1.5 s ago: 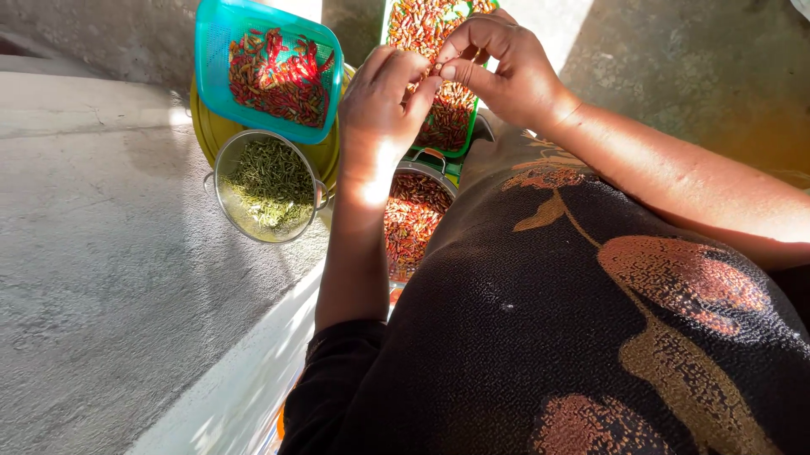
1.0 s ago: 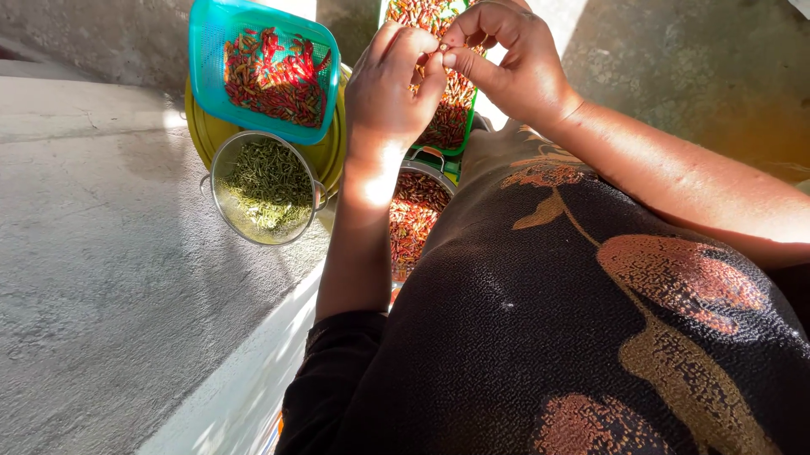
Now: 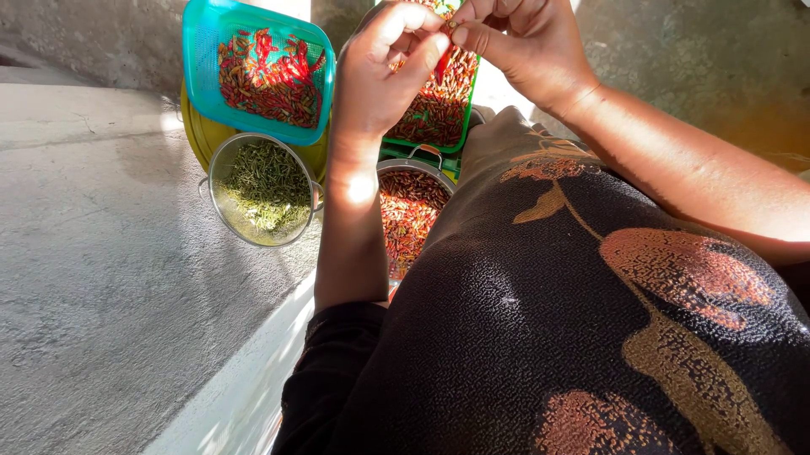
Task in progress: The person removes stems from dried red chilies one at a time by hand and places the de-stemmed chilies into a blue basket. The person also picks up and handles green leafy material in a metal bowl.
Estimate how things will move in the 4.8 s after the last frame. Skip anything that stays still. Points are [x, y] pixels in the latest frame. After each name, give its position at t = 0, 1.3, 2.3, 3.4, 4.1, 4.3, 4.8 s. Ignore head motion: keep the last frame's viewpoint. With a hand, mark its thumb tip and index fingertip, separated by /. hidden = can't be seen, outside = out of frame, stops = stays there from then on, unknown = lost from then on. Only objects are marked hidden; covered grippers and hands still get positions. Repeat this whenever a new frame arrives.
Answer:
long red chili: [444, 53] [442, 76] [451, 51] [435, 70] [443, 77] [437, 71] [424, 49]
left hand: [440, 41]/[438, 33] [436, 54]/[427, 60] [444, 56]/[438, 66] [424, 52]/[434, 40] [425, 57]/[424, 54] [412, 54]/[413, 50] [391, 59]/[390, 50]
right hand: [454, 33]/[458, 28] [453, 49]/[454, 39] [460, 44]/[459, 25] [444, 53]/[443, 49] [452, 50]/[453, 44] [455, 42]/[455, 37] [464, 26]/[449, 25]

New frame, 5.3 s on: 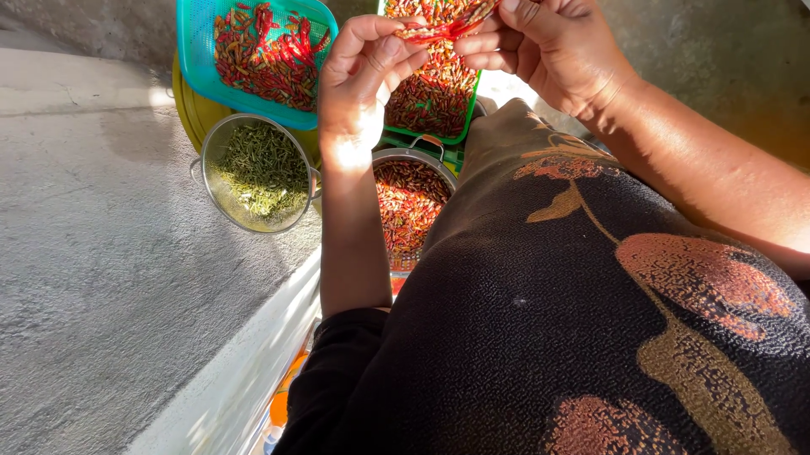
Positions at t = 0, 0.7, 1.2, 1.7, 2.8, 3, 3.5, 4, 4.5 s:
long red chili: [448, 32] [472, 33] [426, 60] [269, 59] hidden hidden hidden hidden hidden
left hand: [396, 46]/[395, 34] [442, 41]/[465, 59] [416, 69]/[421, 74] [260, 66]/[269, 72] [286, 35]/[291, 35] [284, 38]/[290, 39] [285, 50]/[294, 52] [288, 40]/[294, 40] [291, 78]/[298, 68]
right hand: [504, 5]/[501, 21] [490, 25]/[490, 28] [452, 63]/[448, 59] [545, 96]/[544, 91] [610, 175]/[608, 176] [609, 168]/[605, 169] [604, 162]/[602, 163] stops

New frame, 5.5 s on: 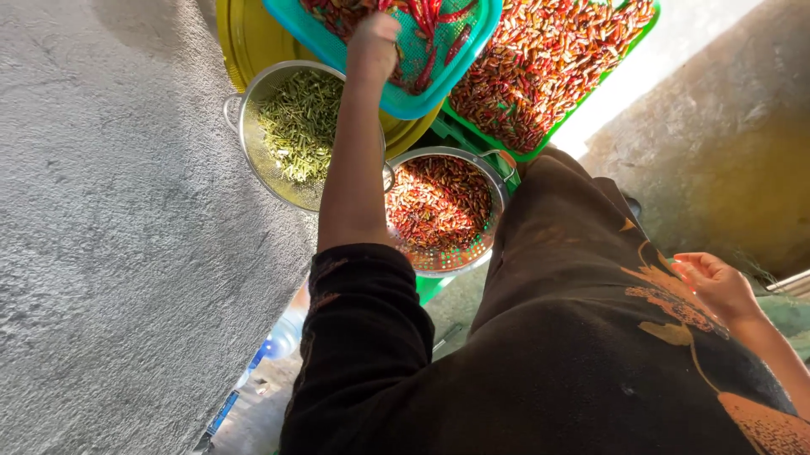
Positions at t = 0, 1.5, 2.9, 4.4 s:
left hand: [391, 44]/[400, 38] [414, 60]/[402, 55] [379, 9]/outside [424, 30]/[418, 39]

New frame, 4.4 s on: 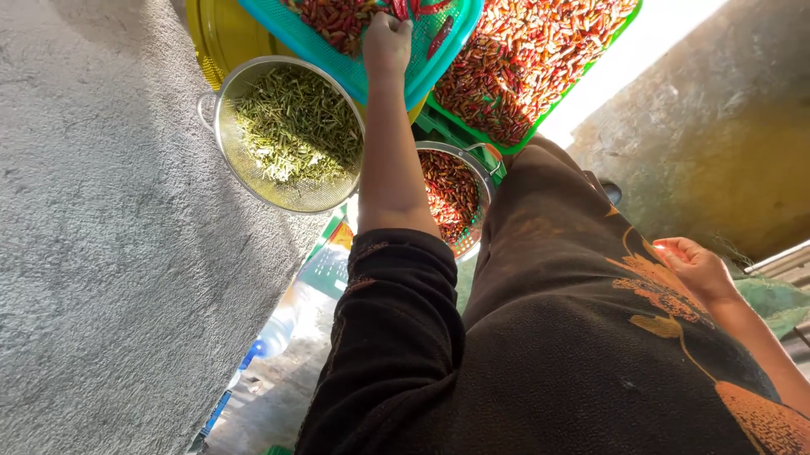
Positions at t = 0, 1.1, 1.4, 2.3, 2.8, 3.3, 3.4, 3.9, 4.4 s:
left hand: [407, 20]/[401, 29] [359, 45]/[361, 32] [360, 33]/[367, 11] [367, 43]/[376, 15] [376, 57]/[379, 50] [391, 62]/[396, 59] [396, 49]/[402, 42] [426, 39]/[421, 40] [434, 40]/[426, 21]
right hand: [658, 251]/[654, 245] [650, 247]/[646, 241] [650, 247]/[645, 242] [651, 247]/[647, 241] [649, 247]/[645, 241] [647, 246]/[643, 241] [648, 247]/[643, 241] [651, 247]/[647, 241] [645, 228]/[642, 223]

